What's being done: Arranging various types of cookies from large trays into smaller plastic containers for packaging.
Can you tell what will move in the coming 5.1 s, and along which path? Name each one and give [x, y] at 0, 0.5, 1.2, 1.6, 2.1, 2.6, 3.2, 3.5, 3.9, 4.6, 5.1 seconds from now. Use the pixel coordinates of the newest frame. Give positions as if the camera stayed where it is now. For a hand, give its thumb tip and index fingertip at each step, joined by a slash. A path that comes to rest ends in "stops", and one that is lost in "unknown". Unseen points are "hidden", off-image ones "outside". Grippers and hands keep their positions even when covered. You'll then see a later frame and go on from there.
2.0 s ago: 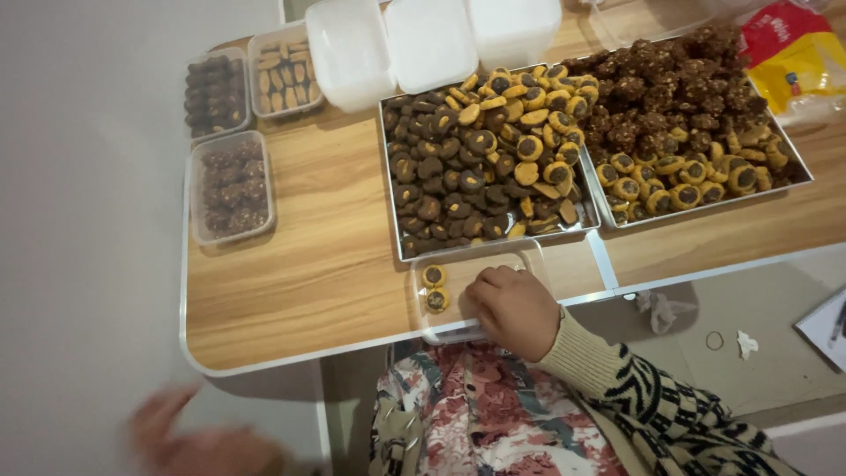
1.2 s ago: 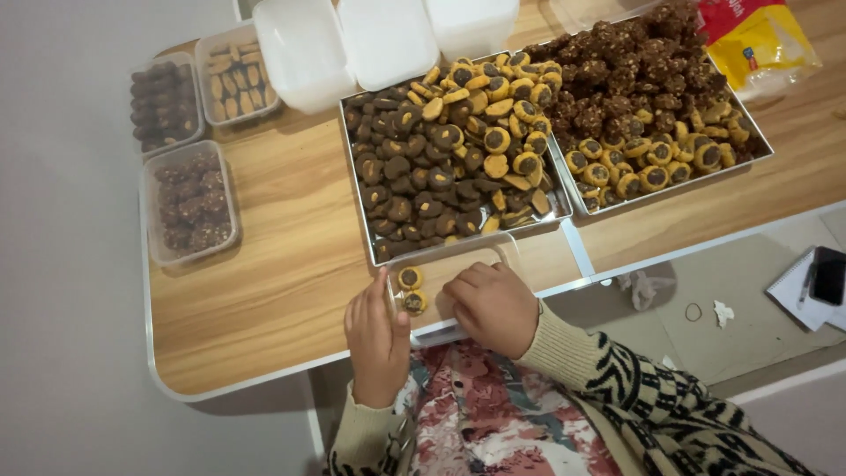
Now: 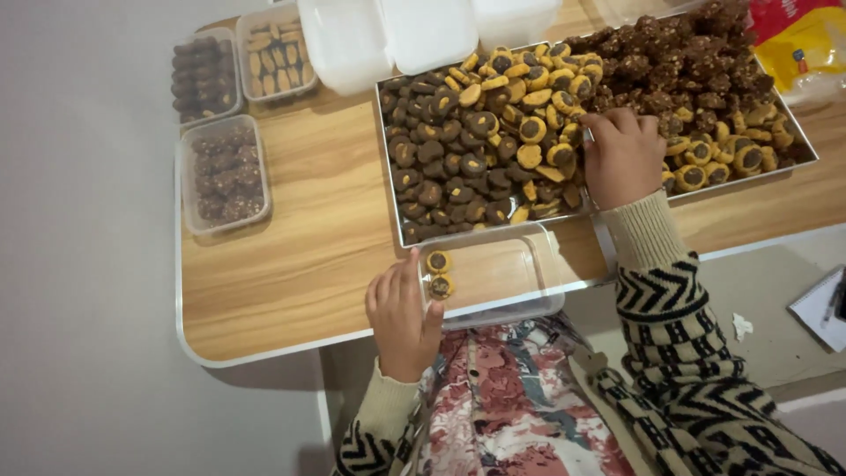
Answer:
round yellow cookie with chocolate center: [560, 156] [571, 142] [458, 290] [449, 306] stops
round yellow cookie with chocolate center: [571, 134] [571, 134] [571, 134] [571, 134] [571, 134] [571, 134] [571, 134] [571, 134] [576, 123] [479, 260] [468, 260]
right hand: [588, 149]/[585, 124] [584, 156]/[577, 131] [473, 300]/[456, 283] [458, 306]/[445, 297] [463, 301]/[457, 298] [466, 302]/[454, 303] [464, 278]/[460, 269] [526, 216]/[508, 200] [577, 138]/[592, 113] [486, 278]/[481, 247] [483, 291]/[493, 274]

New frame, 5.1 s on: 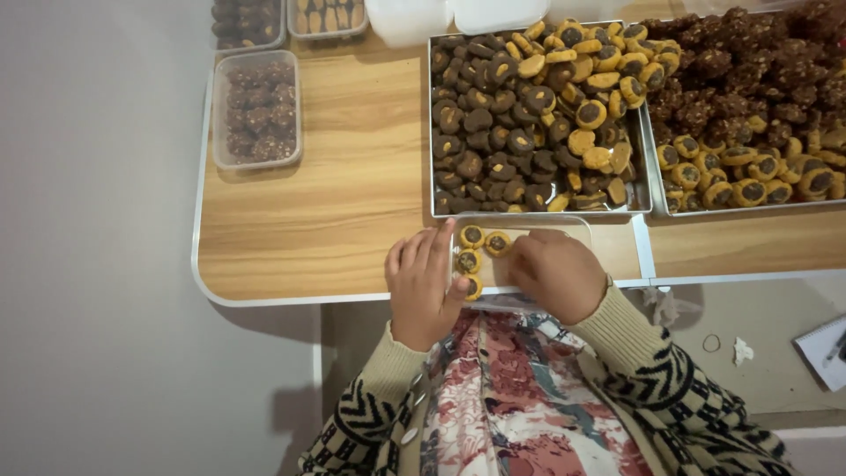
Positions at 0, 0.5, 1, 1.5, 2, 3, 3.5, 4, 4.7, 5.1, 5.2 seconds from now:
round yellow cookie with chocolate center: [590, 114] [590, 114] [590, 114] [590, 114] [590, 114] [590, 114] [593, 122] [592, 135] [513, 268] [504, 265] [505, 265]
round yellow cookie with chocolate center: [596, 157] [596, 157] [596, 157] [596, 157] [608, 160] [617, 157] hidden hidden [618, 151] stops
right hand: [508, 275]/[521, 259] [511, 260]/[510, 246] [623, 133]/[636, 105] [599, 148]/[616, 126] [597, 153]/[612, 137] [599, 156]/[626, 128] [579, 155]/[593, 113] [589, 154]/[591, 128] [516, 276]/[507, 256] [518, 284]/[517, 270] [515, 290]/[519, 282]

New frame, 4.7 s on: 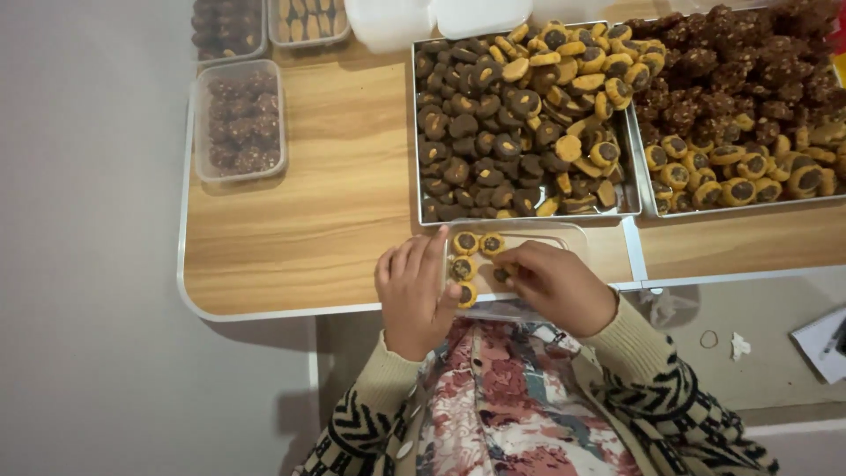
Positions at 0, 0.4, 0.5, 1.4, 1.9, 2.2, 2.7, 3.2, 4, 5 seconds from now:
right hand: [506, 281]/[496, 261] [509, 289]/[508, 275] [506, 295]/[510, 286] [500, 301]/[500, 285] [520, 275]/[531, 283] [518, 274]/[530, 277] [516, 272]/[529, 274] [516, 271]/[529, 272] stops

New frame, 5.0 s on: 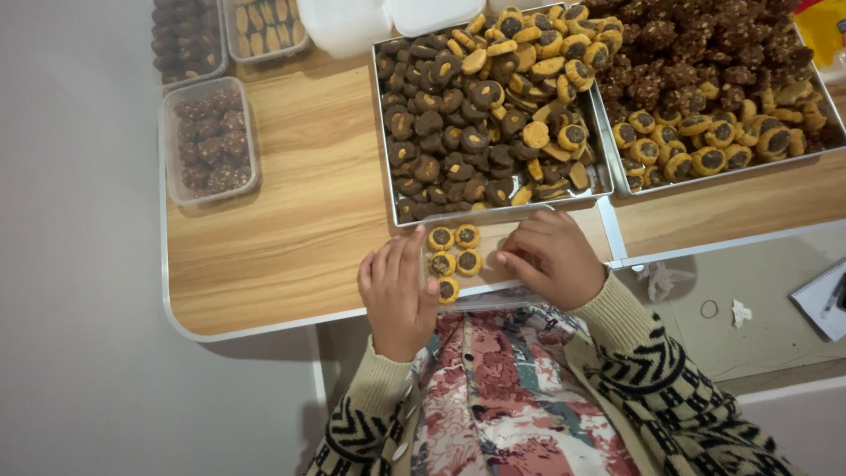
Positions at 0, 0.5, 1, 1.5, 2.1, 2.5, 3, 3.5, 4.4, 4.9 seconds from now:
left hand: [436, 283]/[423, 228] [435, 283]/[423, 228] [437, 282]/[424, 229] [437, 282]/[422, 226] [437, 282]/[420, 226] [436, 281]/[420, 226] [436, 279]/[420, 226] [436, 278]/[421, 226] [434, 281]/[388, 230] [436, 280]/[379, 234]
right hand: [495, 257]/[506, 256] [496, 257]/[506, 258] [512, 243]/[513, 228] [505, 245]/[531, 185] [505, 245]/[529, 183] [505, 244]/[529, 184] [504, 245]/[528, 184] [505, 244]/[528, 185] [499, 250]/[518, 184] [502, 250]/[519, 185]

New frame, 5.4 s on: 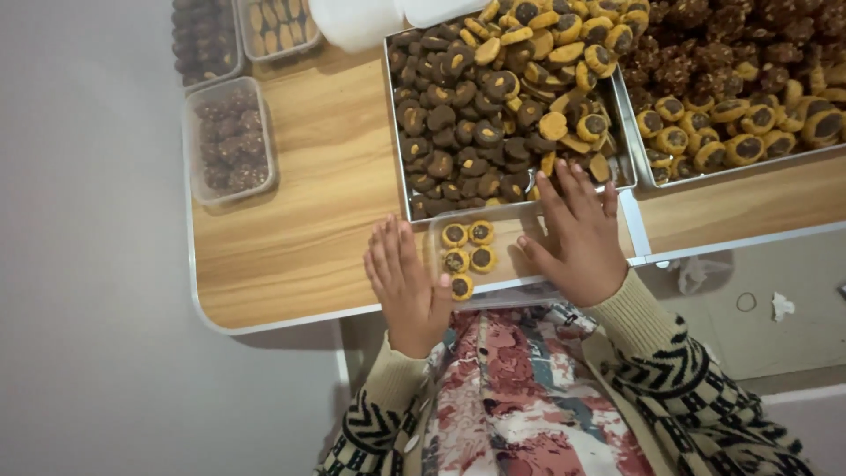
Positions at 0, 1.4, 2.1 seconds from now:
left hand: [449, 272]/[406, 222] [447, 273]/[418, 224] [437, 276]/[420, 245]

